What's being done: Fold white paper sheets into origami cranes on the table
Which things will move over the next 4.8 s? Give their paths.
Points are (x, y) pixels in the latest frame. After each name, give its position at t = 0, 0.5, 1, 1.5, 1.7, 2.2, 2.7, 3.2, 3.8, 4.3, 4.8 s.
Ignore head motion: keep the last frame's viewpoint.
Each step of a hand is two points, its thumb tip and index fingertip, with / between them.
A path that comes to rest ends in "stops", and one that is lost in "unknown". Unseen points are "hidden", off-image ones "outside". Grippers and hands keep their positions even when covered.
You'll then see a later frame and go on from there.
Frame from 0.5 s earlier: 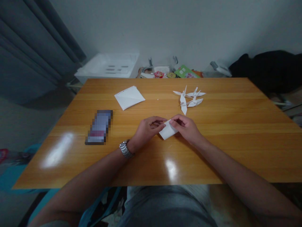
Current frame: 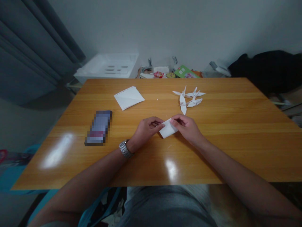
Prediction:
small folded white paper: (168, 129) (168, 131) (165, 127) (163, 127) (163, 126) (164, 126) (164, 127) (166, 130) (164, 130) (164, 128) (163, 126)
left hand: (165, 126)/(164, 125) (166, 126)/(164, 127) (164, 124)/(162, 125) (161, 119)/(159, 122) (160, 119)/(159, 121) (161, 119)/(159, 121) (161, 119)/(159, 121) (164, 124)/(162, 125) (163, 123)/(161, 125) (162, 121)/(160, 123) (160, 118)/(158, 120)
right hand: (170, 121)/(170, 122) (169, 123)/(169, 124) (170, 123)/(170, 125) (169, 124)/(167, 124) (170, 124)/(168, 123) (171, 124)/(169, 124) (170, 123)/(167, 121) (169, 125)/(167, 125) (170, 124)/(168, 126) (169, 126)/(171, 132) (168, 127)/(168, 131)

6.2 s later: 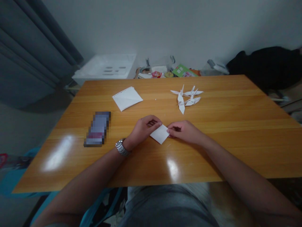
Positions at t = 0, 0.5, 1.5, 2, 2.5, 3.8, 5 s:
small folded white paper: (160, 134) (163, 135) (163, 135) (164, 131) (163, 136) (165, 126) (161, 127)
right hand: (167, 131)/(166, 134) (166, 128)/(165, 132) (167, 128)/(164, 131) (169, 125)/(167, 129) (167, 128)/(165, 131) (170, 122)/(168, 117) (167, 134)/(161, 127)

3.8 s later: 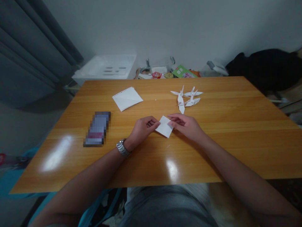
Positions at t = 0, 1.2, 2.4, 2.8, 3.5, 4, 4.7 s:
small folded white paper: (165, 127) (161, 128) (162, 127) (162, 127) (163, 128) (164, 128) (162, 121)
left hand: (160, 123)/(158, 126) (157, 125)/(158, 122) (160, 130)/(158, 121) (160, 132)/(159, 122) (158, 127)/(158, 126) (158, 126)/(158, 125) (156, 122)/(153, 124)
right hand: (170, 123)/(168, 118) (167, 134)/(160, 128) (167, 134)/(162, 128) (169, 129)/(165, 129) (170, 126)/(166, 127) (172, 124)/(171, 124) (167, 132)/(163, 129)

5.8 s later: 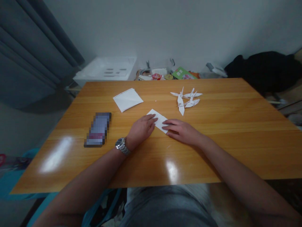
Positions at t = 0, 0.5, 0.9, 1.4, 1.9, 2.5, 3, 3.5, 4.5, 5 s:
small folded white paper: (159, 120) (159, 122) (159, 123) (160, 123) (162, 125) (163, 126) stops
left hand: (154, 124)/(158, 119) (158, 129)/(161, 123) (159, 130)/(160, 125) (159, 129)/(160, 126) (163, 136)/(164, 132) (164, 140)/(166, 134) (164, 142)/(168, 134) (163, 142)/(167, 135) (163, 140)/(169, 134) (162, 138)/(167, 133)
right hand: (168, 133)/(162, 131) (168, 133)/(163, 131) (168, 134)/(163, 132) (170, 133)/(163, 129) (172, 125)/(169, 125) stops

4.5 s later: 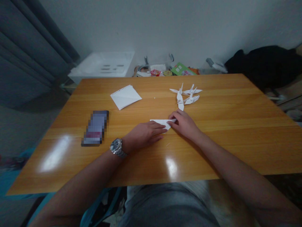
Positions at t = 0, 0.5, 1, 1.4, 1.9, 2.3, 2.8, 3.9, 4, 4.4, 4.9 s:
right hand: (169, 122)/(170, 121) (169, 122)/(170, 121) (169, 122)/(170, 121) (169, 122)/(170, 121) (169, 122)/(170, 121) (169, 121)/(170, 120) (170, 120)/(168, 114) (172, 137)/(164, 126) (173, 137)/(164, 126) (174, 129)/(165, 123) (179, 119)/(172, 114)

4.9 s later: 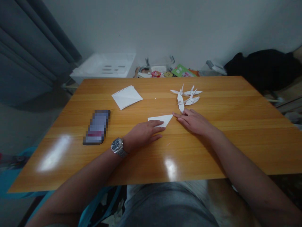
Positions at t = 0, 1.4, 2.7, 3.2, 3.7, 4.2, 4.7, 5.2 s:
right hand: (179, 120)/(173, 115) (173, 130)/(167, 120) (178, 120)/(173, 113) (170, 132)/(165, 121) (175, 121)/(170, 113) (173, 121)/(169, 113) (165, 127)/(160, 117) (163, 126)/(160, 115)

